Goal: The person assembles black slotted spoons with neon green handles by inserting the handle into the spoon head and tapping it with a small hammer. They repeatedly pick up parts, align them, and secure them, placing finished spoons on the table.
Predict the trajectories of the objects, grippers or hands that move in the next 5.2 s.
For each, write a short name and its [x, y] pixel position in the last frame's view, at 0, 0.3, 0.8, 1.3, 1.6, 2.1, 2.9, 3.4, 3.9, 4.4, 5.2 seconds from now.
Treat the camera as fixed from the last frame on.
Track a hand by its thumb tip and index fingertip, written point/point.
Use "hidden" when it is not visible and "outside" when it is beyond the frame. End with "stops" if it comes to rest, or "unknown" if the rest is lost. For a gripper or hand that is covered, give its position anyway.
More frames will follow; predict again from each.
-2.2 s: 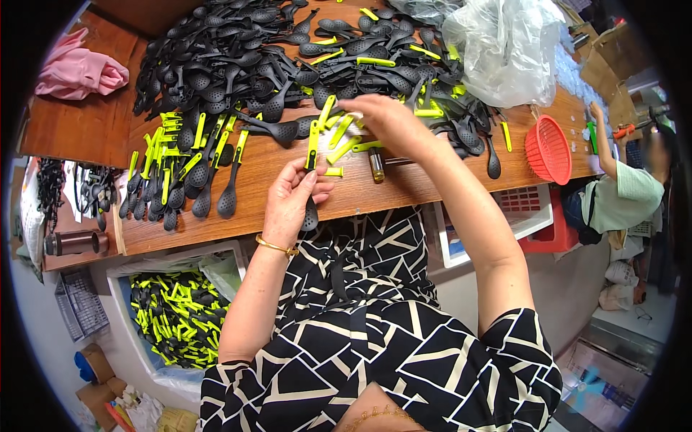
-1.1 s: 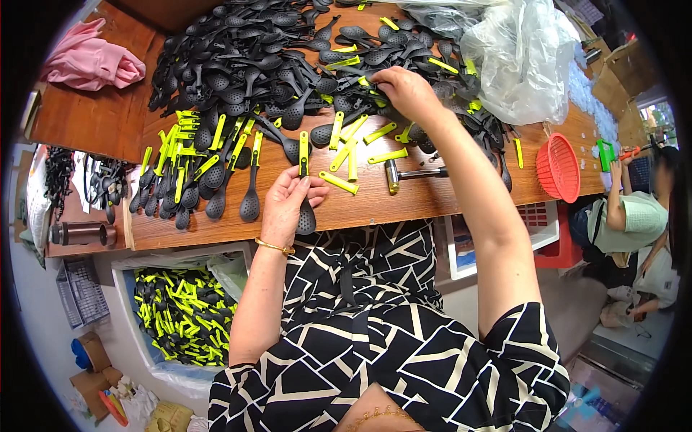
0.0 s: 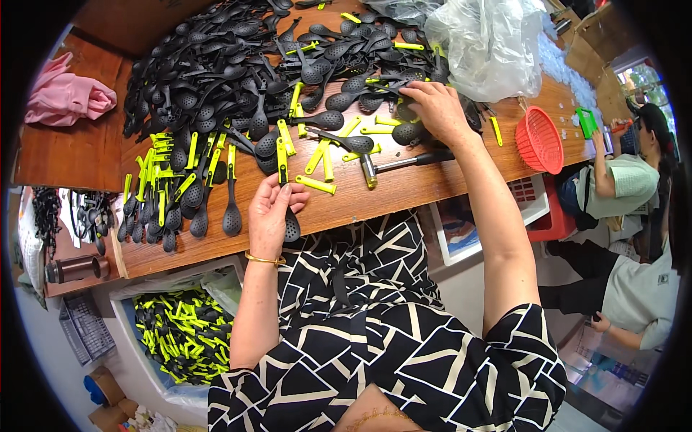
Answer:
neon green handle piece: hidden hidden [372, 79] [363, 108] [379, 104] stops
bunch of black slotted spoon heads: [395, 97] [408, 93] [383, 87] [404, 78] [404, 78] [417, 85] [369, 84] [422, 90] [425, 93] [434, 103] [434, 103]
right hand: [413, 103]/[407, 93] [432, 86]/[436, 73] [377, 85]/[374, 80] [362, 105]/[358, 101] [393, 115]/[387, 105] [435, 109]/[424, 93] [343, 86]/[354, 59] [439, 70]/[437, 62] [438, 83]/[436, 76] [470, 58]/[468, 51] [436, 60]/[433, 48]

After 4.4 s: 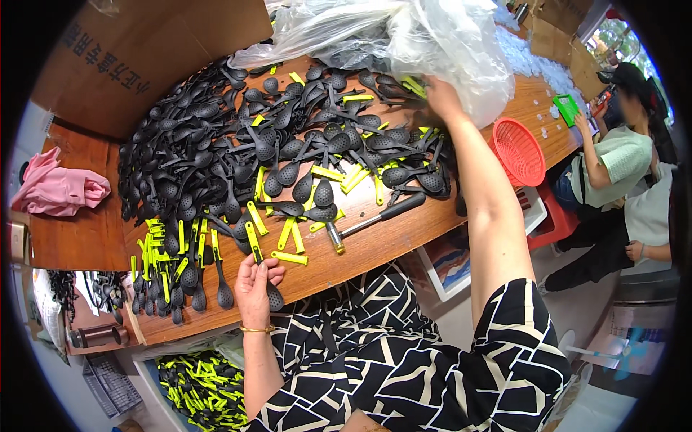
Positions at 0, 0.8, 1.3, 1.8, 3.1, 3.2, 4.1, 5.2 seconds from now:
black slotted spoon with green handle: [261, 265] [259, 268] [258, 265] [254, 263] [262, 266] [263, 266] [263, 266] [288, 276]
neon green handle piece: hidden hidden hidden hidden [395, 100] [406, 108] [380, 129] [295, 261]
bunch of black slotted spoon heads: [398, 143] [398, 143] [398, 143] [351, 140] [323, 134] stops
left hand: [261, 263]/[260, 252] [260, 266]/[260, 255] [258, 261]/[258, 250] [255, 260]/[254, 247] [262, 263]/[261, 251] [263, 263]/[262, 251] [264, 262]/[264, 249] [296, 272]/[296, 261]
right hand: [424, 86]/[422, 78] [388, 101]/[382, 89] [404, 89]/[399, 82] [364, 136]/[370, 115] [393, 106]/[399, 99] [408, 104]/[410, 93] [382, 134]/[383, 131] [297, 267]/[284, 248]

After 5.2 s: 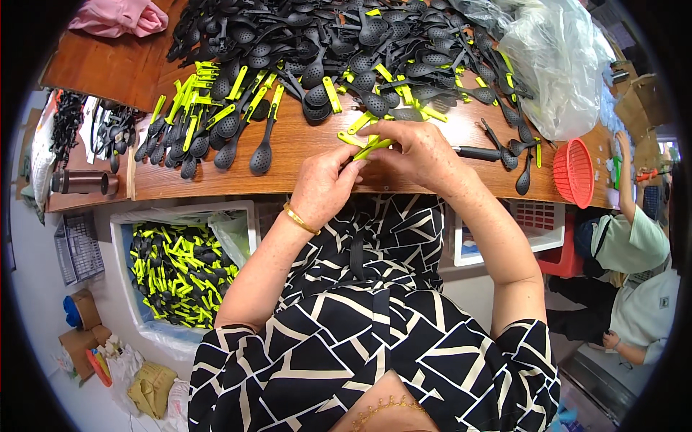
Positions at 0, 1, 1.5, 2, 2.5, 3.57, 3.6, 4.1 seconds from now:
black slotted spoon with green handle: [350, 162] [349, 178] [353, 184] [349, 186] [350, 186] [328, 198] stops
small hammer: [455, 151] [455, 151] [455, 151] [455, 151] [455, 151] [372, 171] stops
neon green handle piece: [370, 148] [361, 162] [363, 171] [360, 174] [363, 165] [329, 170] stops
left hand: [358, 163]/[361, 153] [355, 185]/[357, 169] [360, 190]/[362, 174] [360, 187]/[360, 178] [358, 187]/[359, 179] [332, 191]/[341, 196] stops
right hand: [369, 155]/[365, 131] [375, 162]/[382, 150] [375, 168]/[378, 156] [372, 171]/[374, 159] [364, 162]/[371, 128] [400, 171]/[389, 161] [396, 171]/[383, 161] [386, 169]/[369, 161]

